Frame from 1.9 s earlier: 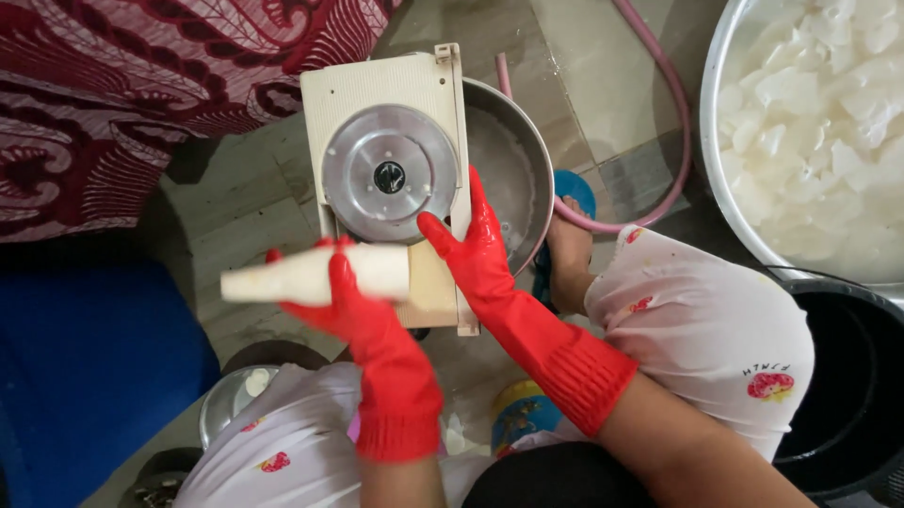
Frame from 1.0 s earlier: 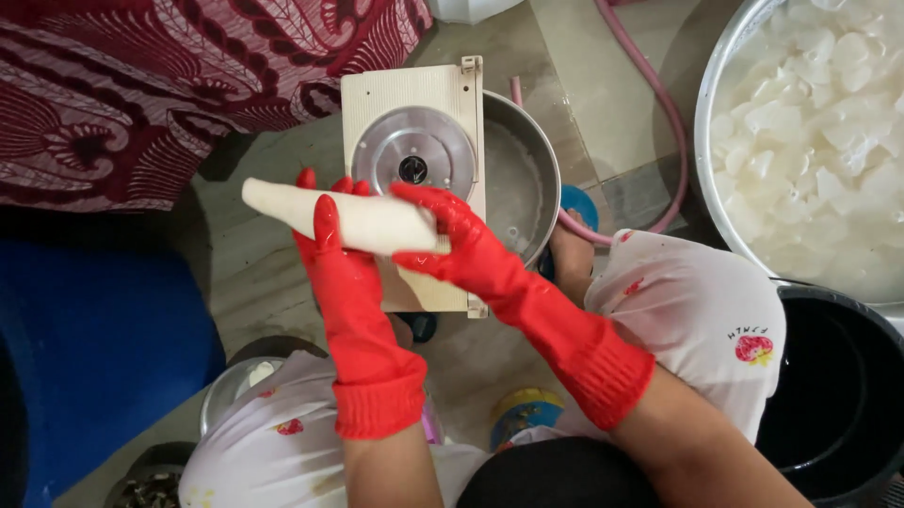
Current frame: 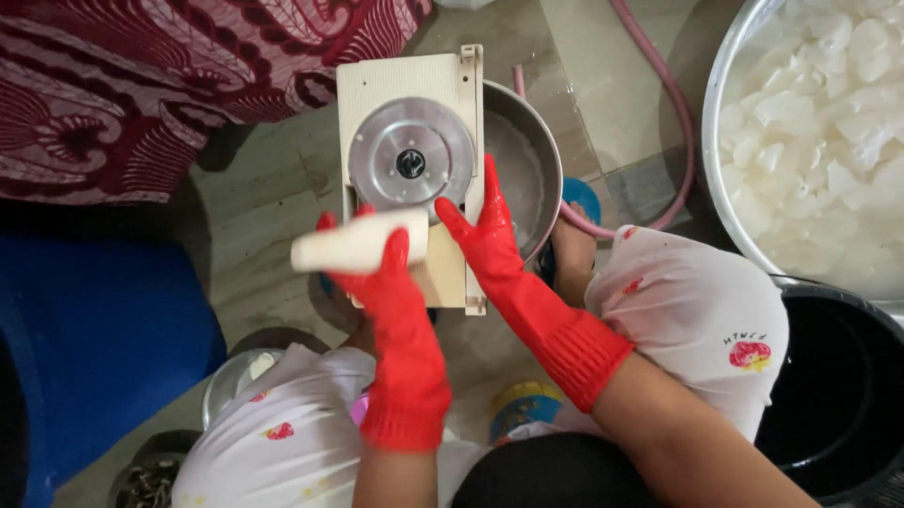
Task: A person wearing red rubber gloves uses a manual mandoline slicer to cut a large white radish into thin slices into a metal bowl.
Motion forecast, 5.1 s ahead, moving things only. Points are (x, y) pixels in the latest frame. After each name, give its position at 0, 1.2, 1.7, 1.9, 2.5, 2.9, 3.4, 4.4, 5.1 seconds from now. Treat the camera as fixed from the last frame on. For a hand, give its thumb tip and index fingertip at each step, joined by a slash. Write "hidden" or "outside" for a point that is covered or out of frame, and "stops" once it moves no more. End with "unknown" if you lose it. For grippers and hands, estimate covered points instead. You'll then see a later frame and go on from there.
peeled white radish: (362, 243) (363, 186) (363, 192) (361, 266) (367, 229) (365, 267) (363, 265) (350, 195) (345, 238)
left hand: (412, 229)/(327, 221) (411, 159)/(325, 170) (406, 145)/(314, 175) (409, 243)/(322, 238) (409, 201)/(323, 215) (415, 250)/(329, 244) (412, 245)/(332, 244) (386, 186)/(314, 164) (360, 222)/(304, 214)
right hand: (434, 200)/(487, 155) (439, 204)/(490, 160) (439, 204)/(491, 157) (438, 200)/(490, 153) (438, 202)/(491, 154) (441, 201)/(494, 154) (440, 202)/(491, 156) (455, 181)/(447, 173) (405, 265)/(407, 188)

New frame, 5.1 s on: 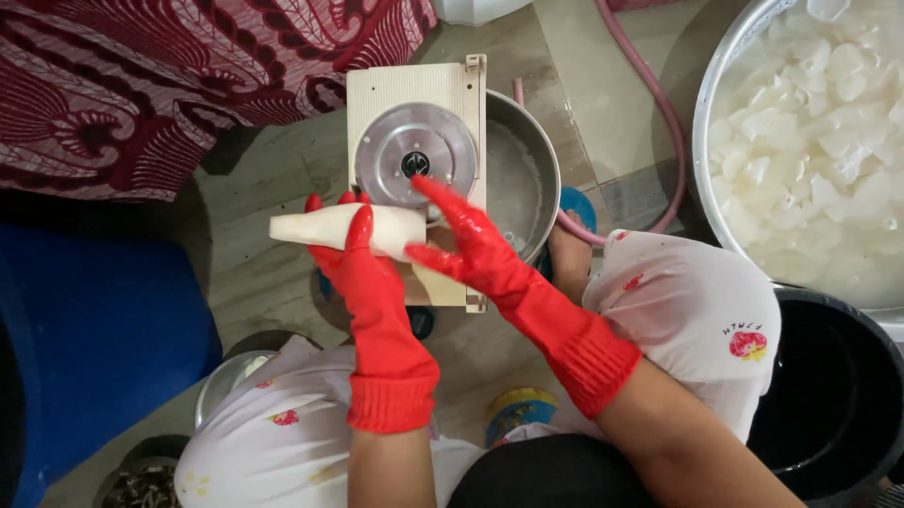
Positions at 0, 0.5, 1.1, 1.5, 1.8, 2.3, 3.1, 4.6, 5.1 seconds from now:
peeled white radish: (349, 229) (356, 236) (357, 171) (357, 171) (346, 246) (352, 241) (360, 186) (370, 176) (351, 199)
left hand: (365, 212)/(310, 205) (371, 212)/(293, 216) (363, 146)/(293, 147) (359, 148)/(295, 146) (355, 220)/(287, 226) (355, 216)/(289, 216) (362, 162)/(300, 163) (361, 140)/(310, 147) (315, 177)/(306, 141)
right hand: (407, 253)/(412, 179) (433, 199)/(488, 160) (438, 189)/(490, 152) (439, 190)/(490, 155) (436, 191)/(489, 154) (439, 194)/(492, 158) (441, 195)/(492, 157) (449, 199)/(495, 165) (407, 220)/(406, 173)

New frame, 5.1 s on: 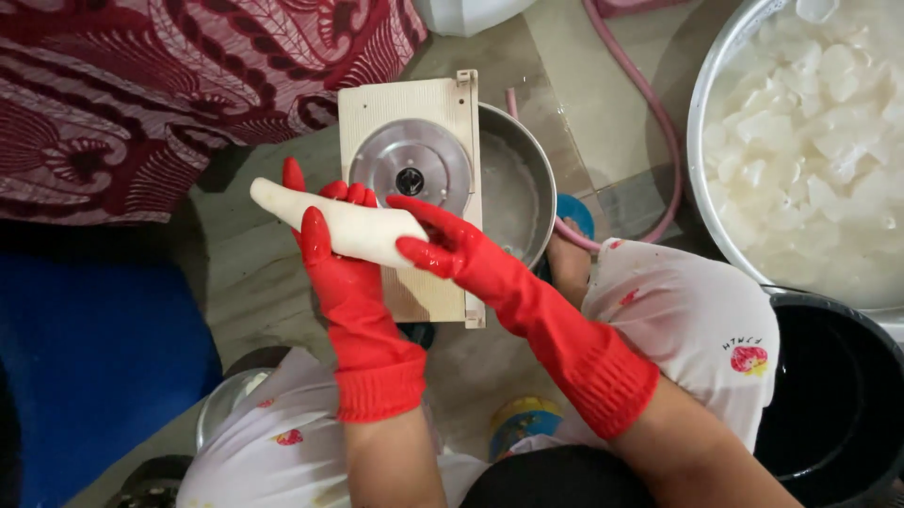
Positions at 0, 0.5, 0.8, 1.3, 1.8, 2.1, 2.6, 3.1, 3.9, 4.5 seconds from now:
peeled white radish: (342, 226) (339, 264) (356, 264) (365, 192) (366, 200) (369, 260) (371, 247) (373, 242) (369, 253) (365, 274)
left hand: (304, 207)/(296, 167) (350, 232)/(295, 234) (394, 251)/(323, 241) (410, 173)/(336, 169) (411, 183)/(333, 183) (411, 244)/(338, 240) (415, 233)/(339, 231) (413, 225)/(338, 223) (409, 236)/(335, 229) (406, 257)/(331, 256)
right hand: (399, 246)/(398, 196) (416, 244)/(424, 182) (432, 213)/(484, 174) (430, 216)/(481, 174) (433, 211)/(483, 172) stops

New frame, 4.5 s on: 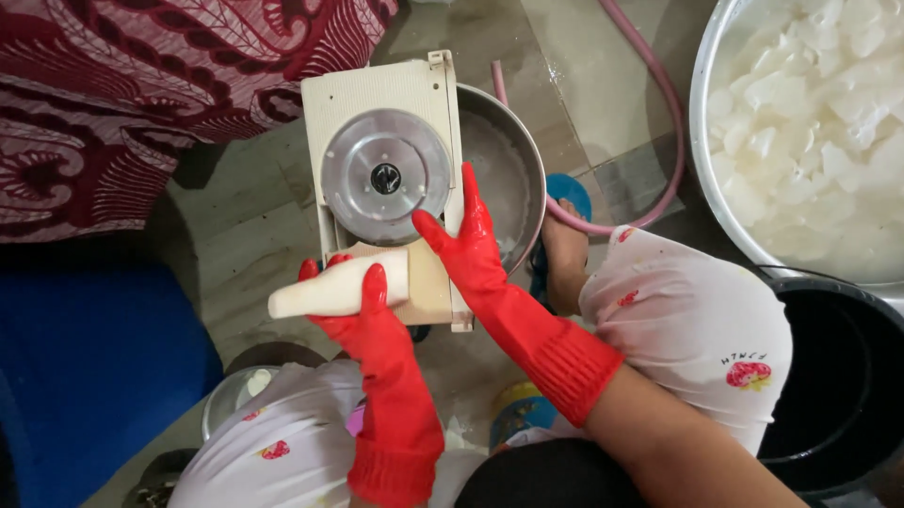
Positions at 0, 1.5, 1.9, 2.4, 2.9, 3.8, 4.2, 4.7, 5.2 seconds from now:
peeled white radish: (342, 285) (333, 282) (322, 208) (331, 202) (327, 204) (323, 223) (325, 260) (332, 254) (330, 217)
left hand: (384, 265)/(304, 267) (340, 256)/(288, 251) (321, 173)/(280, 178) (331, 169)/(290, 174) (323, 173)/(288, 179) (320, 192)/(283, 199) (326, 230)/(286, 234) (336, 229)/(297, 230) (273, 191)/(275, 164)
right hand: (413, 213)/(468, 164) (418, 211)/(471, 167) (413, 220)/(463, 174) (411, 218)/(462, 170) (412, 220)/(463, 173) (410, 218)/(461, 168) (412, 216)/(465, 168) (416, 216)/(469, 165) (410, 215)/(413, 200)

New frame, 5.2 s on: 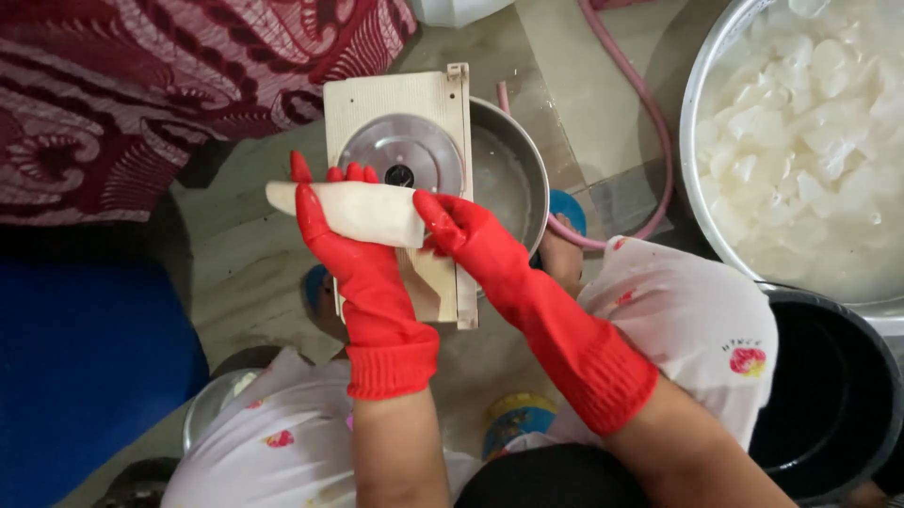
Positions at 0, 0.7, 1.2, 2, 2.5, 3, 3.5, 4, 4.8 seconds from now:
peeled white radish: (349, 210) (330, 259) (362, 280) (365, 194) (361, 196) (362, 198) (359, 193) (364, 193) (361, 251)
left hand: (297, 183)/(298, 159) (343, 229)/(296, 227) (391, 267)/(329, 253) (399, 176)/(335, 164) (395, 179)/(330, 167) (396, 178)/(330, 173) (392, 171)/(328, 164) (398, 173)/(333, 165) (392, 237)/(330, 227)
right hand: (427, 209)/(427, 199) (392, 277)/(397, 199) (426, 216)/(477, 173) stops

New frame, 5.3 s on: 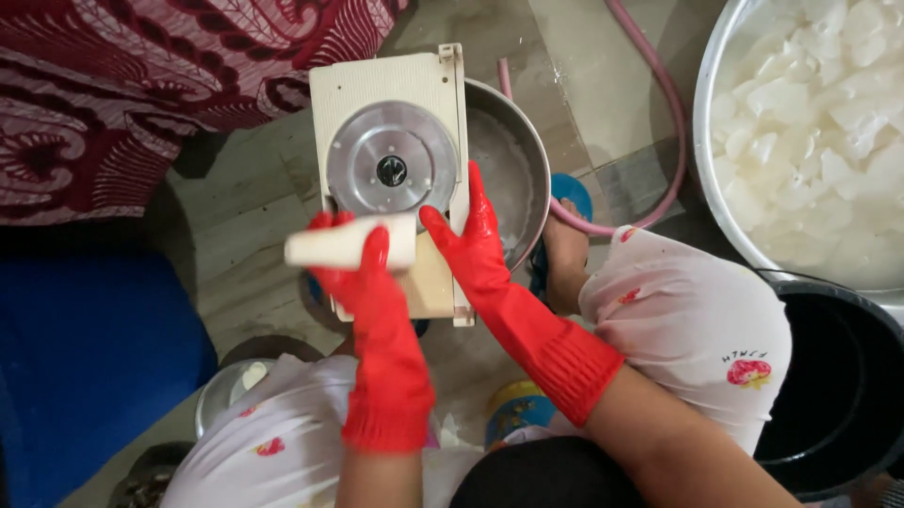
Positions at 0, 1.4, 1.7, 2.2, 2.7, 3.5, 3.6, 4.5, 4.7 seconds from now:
peeled white radish: (352, 243) (336, 258) (343, 266) (338, 190) (339, 186) (336, 261) (339, 219) (334, 259) (343, 179)
left hand: (385, 228)/(318, 221) (326, 229)/(285, 225) (340, 233)/(287, 236) (335, 150)/(292, 156) (318, 148)/(282, 159) (332, 234)/(292, 237) (336, 184)/(293, 189) (321, 230)/(295, 234) (324, 145)/(298, 153)
right hand: (419, 210)/(471, 162) (392, 288)/(373, 213) (427, 218)/(446, 164) (418, 207)/(472, 158) (418, 206)/(471, 159) (418, 204)/(473, 157) (417, 207)/(472, 158) (416, 199)/(473, 149) (421, 199)/(476, 151)

